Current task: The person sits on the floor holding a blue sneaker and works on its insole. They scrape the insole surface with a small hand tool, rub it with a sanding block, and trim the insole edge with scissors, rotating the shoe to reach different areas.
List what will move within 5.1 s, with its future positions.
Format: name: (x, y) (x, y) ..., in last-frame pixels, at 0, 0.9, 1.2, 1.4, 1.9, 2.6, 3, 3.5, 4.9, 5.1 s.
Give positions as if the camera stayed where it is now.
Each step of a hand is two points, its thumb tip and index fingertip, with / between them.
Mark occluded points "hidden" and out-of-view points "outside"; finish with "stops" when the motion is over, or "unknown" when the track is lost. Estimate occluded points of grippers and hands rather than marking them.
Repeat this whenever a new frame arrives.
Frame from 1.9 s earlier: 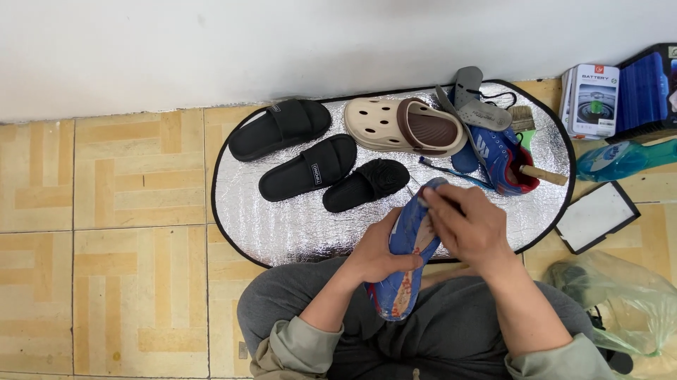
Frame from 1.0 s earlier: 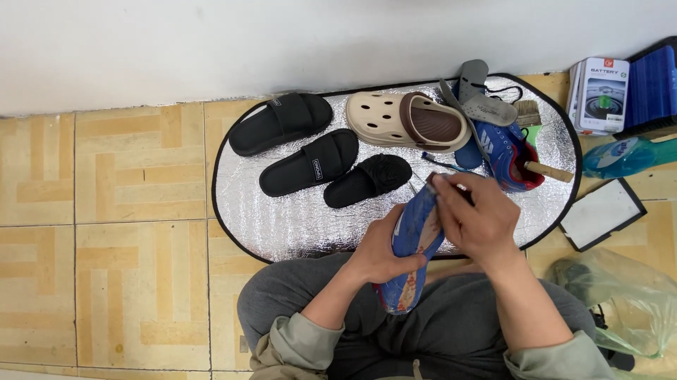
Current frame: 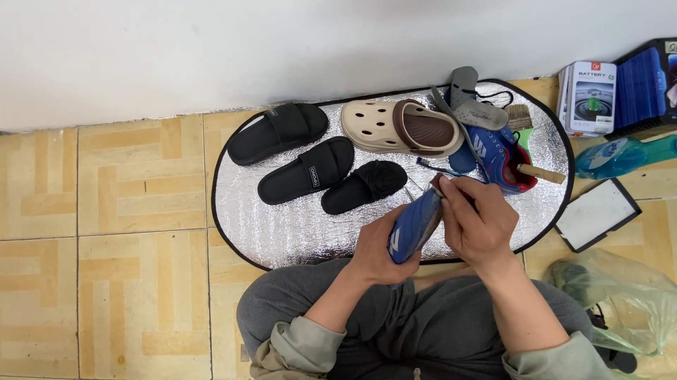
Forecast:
blue sneaker with exposed tan underside: (414, 227) (413, 236) (403, 244) (391, 253) (385, 261) (383, 262) (384, 264) (389, 258) (398, 243) (394, 238)
small dark brown sanding block: (449, 188) (486, 188) (475, 217) (463, 198) (448, 254) (452, 219) (451, 213) (471, 197) (480, 186) (443, 218)
left hand: (422, 255)/(411, 203) (424, 258)/(411, 217) (412, 265)/(407, 218) (386, 270)/(400, 231) (384, 263)/(396, 223) (382, 264)/(398, 227) (369, 275)/(382, 236) (383, 270)/(387, 228) (405, 255)/(408, 216) (400, 248)/(402, 211)
right hand: (447, 198)/(440, 180) (461, 192)/(450, 174) (449, 214)/(439, 200) (453, 203)/(442, 189) (439, 255)/(426, 245) (456, 220)/(443, 206) (462, 213)/(447, 203) (472, 202)/(462, 187) (467, 178)/(470, 173) (454, 201)/(446, 207)

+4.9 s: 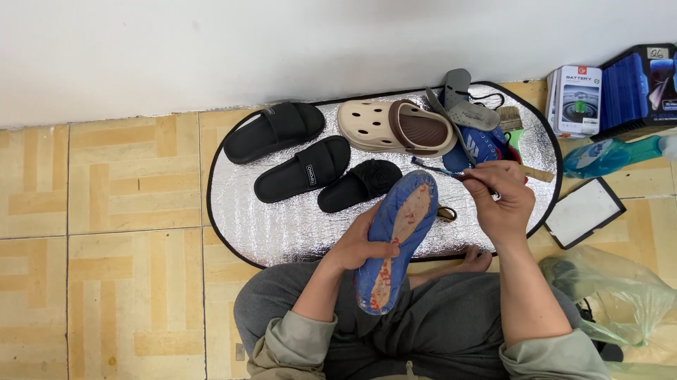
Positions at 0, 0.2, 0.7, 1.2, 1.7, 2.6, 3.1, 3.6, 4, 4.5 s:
blue sneaker with exposed tan underside: (396, 241) (392, 236) (389, 247) (392, 255) (393, 256) (378, 227) (375, 223) stops
small dark brown sanding block: (479, 182) (447, 209) (444, 221) (475, 189) (447, 225) (455, 192) (466, 186) stops
gold-handled scissors: (441, 213) (441, 213) (441, 213) (441, 213) (441, 213) (441, 213) (420, 231) (423, 245) (422, 260) (432, 297)
left hand: (403, 252)/(406, 214) (398, 246)/(399, 210) (389, 258)/(394, 222) (388, 267)/(398, 233) (390, 266)/(399, 237) (378, 239)/(379, 205) (376, 234)/(374, 202) (371, 233)/(370, 201) (369, 235)/(368, 204) (373, 240)/(370, 208)
right hand: (464, 177)/(467, 172) (451, 199)/(443, 204) (442, 228)/(429, 238) (472, 185)/(458, 195) (453, 218)/(435, 235) (457, 195)/(456, 192) (409, 236)/(436, 213) (434, 243)/(459, 230) (436, 243)/(456, 241) (455, 259)/(464, 256)

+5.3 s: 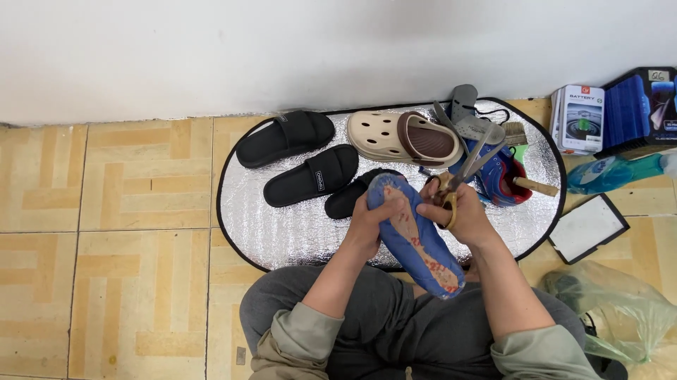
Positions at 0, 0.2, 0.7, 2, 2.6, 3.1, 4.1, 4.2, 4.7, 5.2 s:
blue sneaker with exposed tan underside: (414, 234) (409, 225) (402, 236) (388, 239) (388, 240) (388, 243) (385, 251) (385, 255) (381, 256) (379, 253)
gold-handled scissors: (458, 179) (464, 190) (437, 190) (432, 195) (431, 194) (429, 197) (432, 193) (433, 196) stops
left hand: (408, 199)/(400, 187) (407, 198)/(399, 179) (371, 188)/(394, 182) (366, 195)/(387, 187) (368, 194)/(388, 191) (368, 194)/(386, 194) (369, 194)/(389, 202) (372, 195)/(386, 209) stops
right hand: (416, 210)/(430, 193) (433, 214)/(454, 196) (436, 223)/(470, 219) (467, 221)/(474, 218) (465, 222)/(473, 216) (463, 223)/(469, 218) (453, 222)/(469, 221) (463, 223)/(470, 220) (464, 226)/(469, 224) (471, 221)/(476, 219)

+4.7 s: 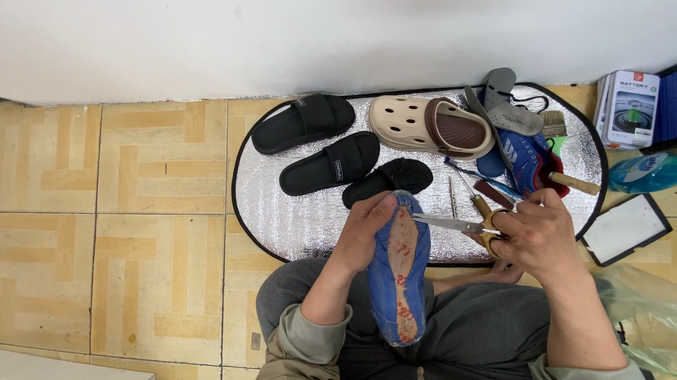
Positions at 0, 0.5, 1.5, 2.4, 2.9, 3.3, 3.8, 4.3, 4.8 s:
blue sneaker with exposed tan underside: (400, 268) (398, 265) (400, 268) (400, 266) (399, 274) (399, 272) (399, 271) (399, 269) (411, 235)
left hand: (390, 200)/(404, 216) (391, 202)/(405, 217) (395, 207)/(410, 219) (395, 205)/(410, 217) (397, 209)/(407, 226) (396, 206)/(407, 223) (397, 207)/(404, 227) (395, 209)/(410, 219) (387, 193)/(414, 186)
right hand: (492, 233)/(499, 232) (501, 229)/(507, 228) (499, 231)/(504, 229) (501, 230)/(507, 226) (498, 237)/(503, 229) (494, 231)/(506, 234) (496, 232)/(504, 235) (494, 231)/(501, 226) (428, 265)/(432, 231)

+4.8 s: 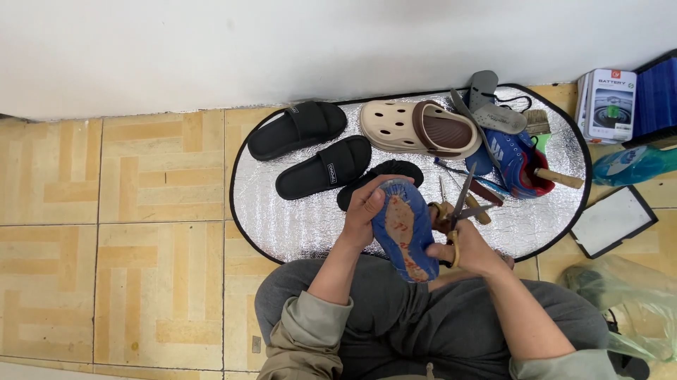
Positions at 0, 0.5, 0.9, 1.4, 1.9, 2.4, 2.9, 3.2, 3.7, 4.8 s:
blue sneaker with exposed tan underside: (404, 229) (414, 232) (421, 236) (422, 221) (423, 216) (426, 217) (426, 221) (427, 220) (429, 210) (431, 205)
gold-handled scissors: (455, 216) (459, 226) (458, 210) (471, 230) (464, 235) (466, 243) (484, 231) (462, 244) stops
left hand: (378, 189)/(404, 181) (412, 206)/(406, 195) (409, 207)/(408, 185) (419, 221)/(401, 206) (422, 227)/(413, 212) (421, 235)/(412, 219) (424, 238)/(413, 224) (424, 234)/(414, 222) (427, 231)/(417, 225) (428, 226)/(418, 224)
right hand: (423, 258)/(425, 226) (423, 252)/(438, 229) (435, 249)/(444, 232) (458, 255)/(490, 244) (454, 257)/(482, 248) (460, 261)/(486, 255) (469, 268)/(485, 237) (450, 276)/(482, 255) (455, 258)/(494, 254) (446, 275)/(479, 251)

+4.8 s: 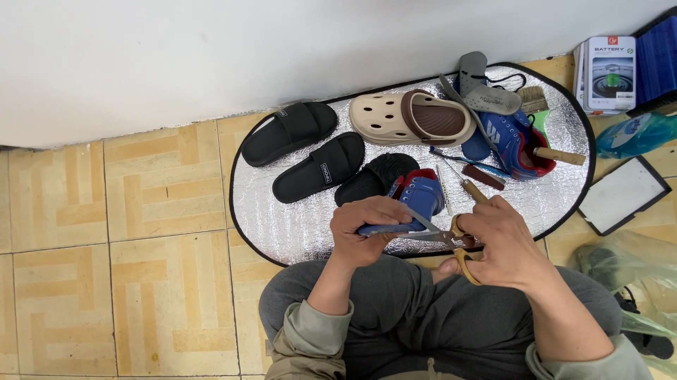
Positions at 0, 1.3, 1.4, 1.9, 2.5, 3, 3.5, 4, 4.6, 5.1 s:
blue sneaker with exposed tan underside: (409, 205) (406, 203) (401, 197) (390, 201) (390, 208) (394, 211) (405, 221) (406, 209) (411, 199) (399, 233)
gold-handled scissors: (446, 237) (454, 220) (447, 223) (441, 230) (441, 225) (451, 217) (459, 205) (483, 192) (486, 194) (476, 230)
left hand: (408, 227)/(398, 225) (410, 222)/(408, 225) (407, 218)/(408, 221) (395, 215)/(407, 222) (404, 212)/(403, 215) (411, 218)/(407, 219) (372, 186)/(371, 186) (334, 191)/(358, 174) (423, 227)/(407, 188) (396, 265)/(389, 224)
right hand: (433, 273)/(468, 246) (433, 252)/(454, 222) (433, 252)/(460, 228) (431, 240)/(466, 235) (451, 227)/(468, 235) (433, 231)/(464, 227) (425, 243)/(434, 208) (436, 226)/(448, 194) (458, 216)/(467, 197) (471, 241)/(502, 227)

